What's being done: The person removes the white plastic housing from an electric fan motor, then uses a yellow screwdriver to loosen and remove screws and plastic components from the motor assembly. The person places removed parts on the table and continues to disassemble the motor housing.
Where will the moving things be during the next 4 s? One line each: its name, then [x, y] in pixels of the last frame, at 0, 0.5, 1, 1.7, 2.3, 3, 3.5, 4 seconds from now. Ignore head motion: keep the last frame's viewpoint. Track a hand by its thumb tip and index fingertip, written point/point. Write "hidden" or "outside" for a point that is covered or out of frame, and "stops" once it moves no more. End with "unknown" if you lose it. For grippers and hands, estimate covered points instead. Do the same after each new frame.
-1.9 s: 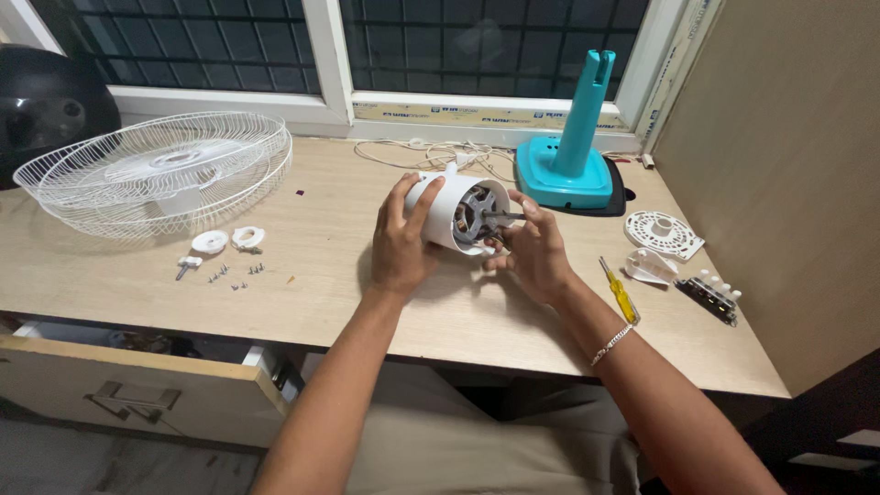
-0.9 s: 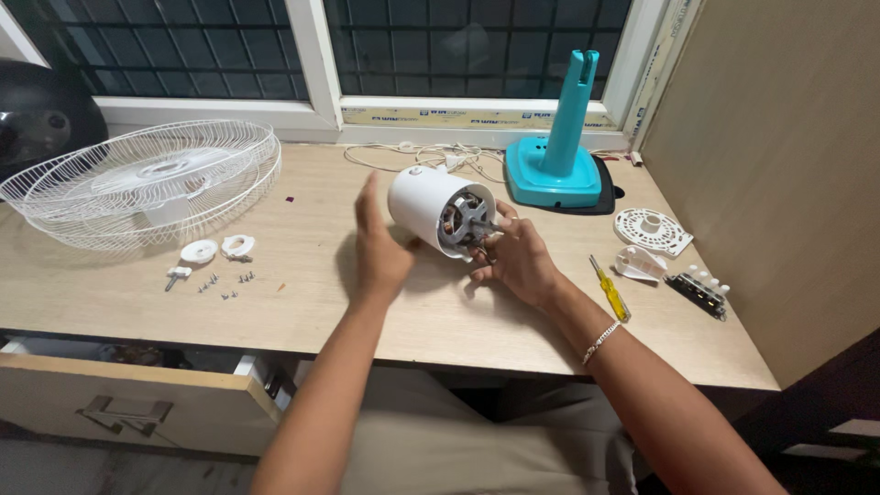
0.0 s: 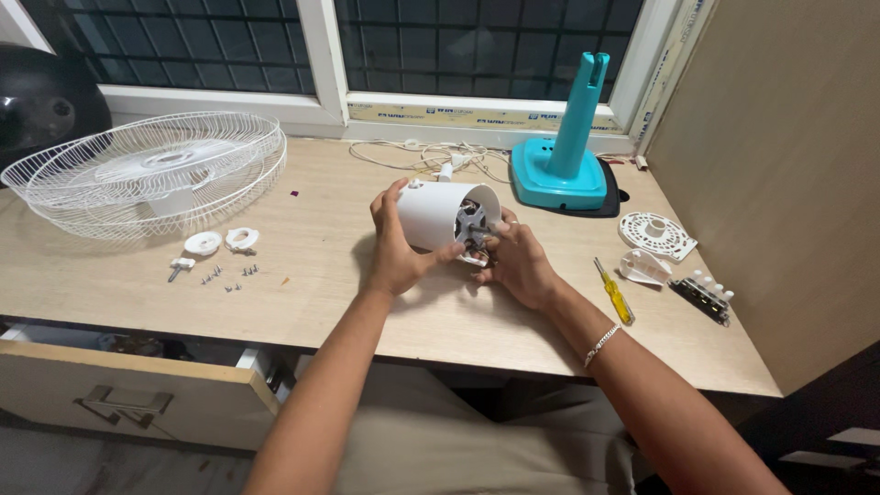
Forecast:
white plastic motor housing: [441, 216] [436, 217] [421, 212] [393, 200] [356, 181] [370, 174] [386, 176] [446, 189]
metal fan motor: [470, 224] [464, 224] [459, 225] [460, 216] [464, 214] [433, 227] stops
left hand: [463, 250]/[403, 181] [453, 244]/[403, 181] [447, 237]/[398, 178] [416, 219]/[361, 177] [333, 198]/[319, 178] [347, 198]/[331, 169] [396, 218]/[329, 167] [449, 238]/[390, 166]
right hand: [503, 224]/[484, 206] [503, 226]/[480, 205] [495, 225]/[481, 204] [527, 206]/[478, 201] [503, 211]/[484, 198] [431, 275]/[446, 206] [439, 248]/[469, 188] [472, 233]/[504, 172]

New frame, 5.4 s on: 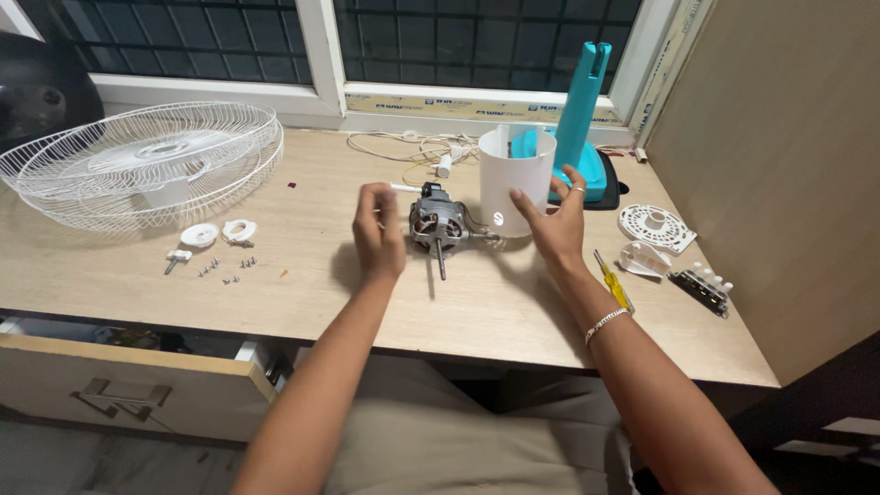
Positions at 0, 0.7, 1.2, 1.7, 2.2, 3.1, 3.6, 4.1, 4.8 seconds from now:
white plastic motor housing: [516, 183] [500, 167] [500, 151] stops
yellow screwdriver: [613, 285] [613, 285] [613, 285] [613, 285] [613, 285] [613, 285] [613, 285] [613, 285] [511, 247]
left hand: [388, 190]/[397, 198] [391, 194]/[403, 213] [393, 194]/[406, 212] [386, 194]/[402, 210] [375, 192]/[396, 208] [367, 189]/[390, 204] [384, 189]/[398, 205] [435, 210]/[403, 180] [446, 215]/[414, 210]
right hand: [511, 194]/[568, 164] [520, 196]/[541, 189] [508, 204]/[509, 191] [509, 200]/[512, 193] [507, 201]/[507, 193] [503, 201]/[503, 196] [503, 201]/[504, 196] [567, 252]/[588, 242] [515, 264]/[508, 239]

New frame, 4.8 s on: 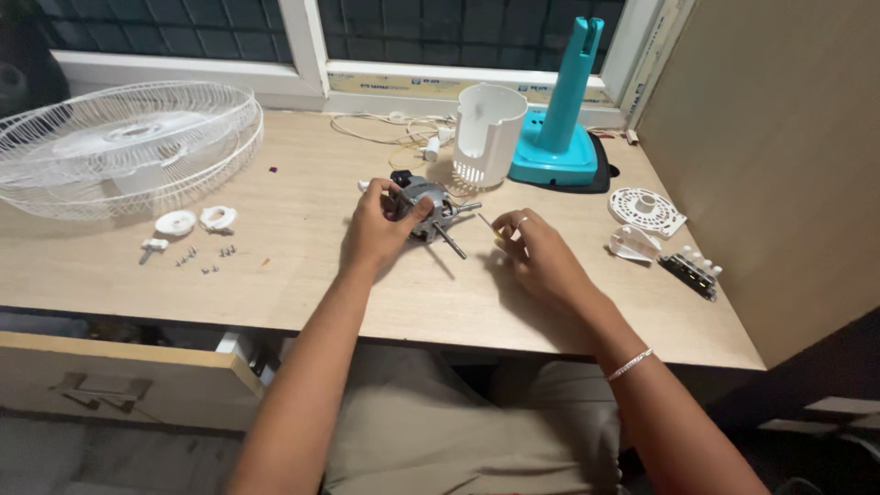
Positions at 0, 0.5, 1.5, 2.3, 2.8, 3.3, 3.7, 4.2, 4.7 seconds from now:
metal fan motor: [419, 206] [421, 211] [432, 221] [432, 218] [421, 214] [399, 234] [395, 244] [405, 241] [403, 240]
yellow screwdriver: [500, 237] [501, 243] [501, 256] [500, 257] [499, 260] [500, 256] [486, 267] [473, 264] [467, 266]
left hand: [434, 203]/[401, 199] [355, 168]/[367, 184] [374, 174]/[390, 214] [430, 208]/[413, 195] [428, 211]/[390, 204] [405, 235]/[366, 212] [423, 272]/[414, 219] [425, 257]/[421, 216] [426, 257]/[421, 217]
right hand: [505, 254]/[497, 228] [487, 262]/[489, 248] [478, 270]/[482, 255] [478, 266]/[483, 237] [478, 270]/[479, 239] [481, 278]/[482, 252] [484, 282]/[479, 245] [471, 268]/[472, 258] [470, 268]/[467, 261]

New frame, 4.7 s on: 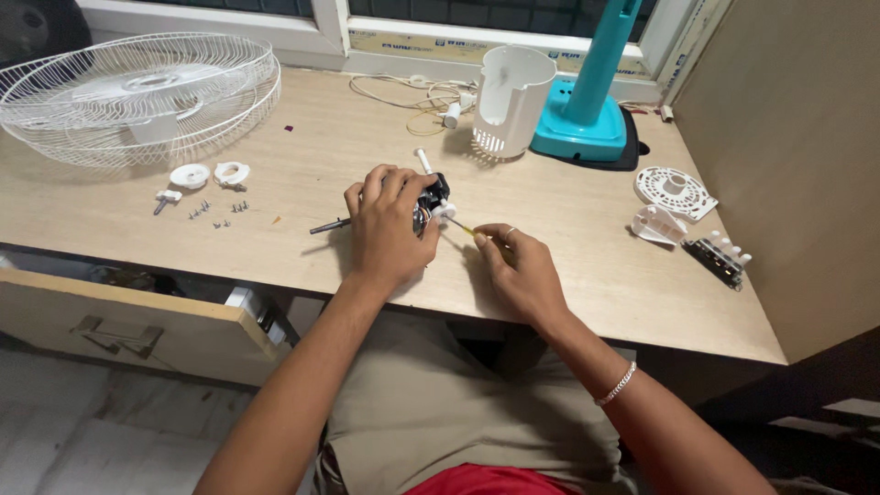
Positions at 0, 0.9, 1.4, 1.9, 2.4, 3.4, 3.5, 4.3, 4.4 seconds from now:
right hand: [481, 238]/[479, 231] [485, 237]/[478, 242] [489, 236]/[482, 241] [488, 238]/[482, 236] [490, 246]/[484, 230] [473, 256]/[469, 235] [477, 259]/[473, 233] [467, 255]/[476, 228] [469, 252]/[479, 227]

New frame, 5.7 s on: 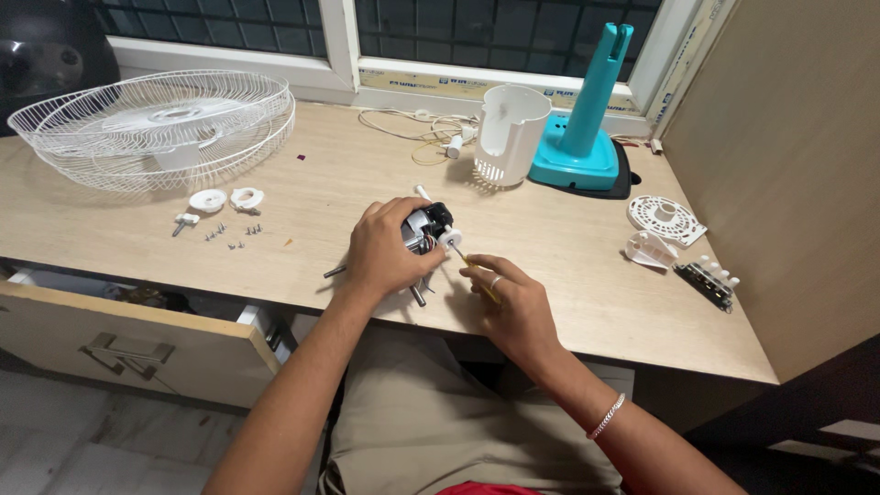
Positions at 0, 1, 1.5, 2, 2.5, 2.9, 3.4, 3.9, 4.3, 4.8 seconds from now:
right hand: [480, 298]/[462, 271] [477, 270]/[489, 258] [481, 265]/[488, 262] [478, 273]/[486, 262] [481, 270]/[486, 258] [485, 276]/[490, 256] [479, 266]/[489, 256] [479, 276]/[483, 265] stops

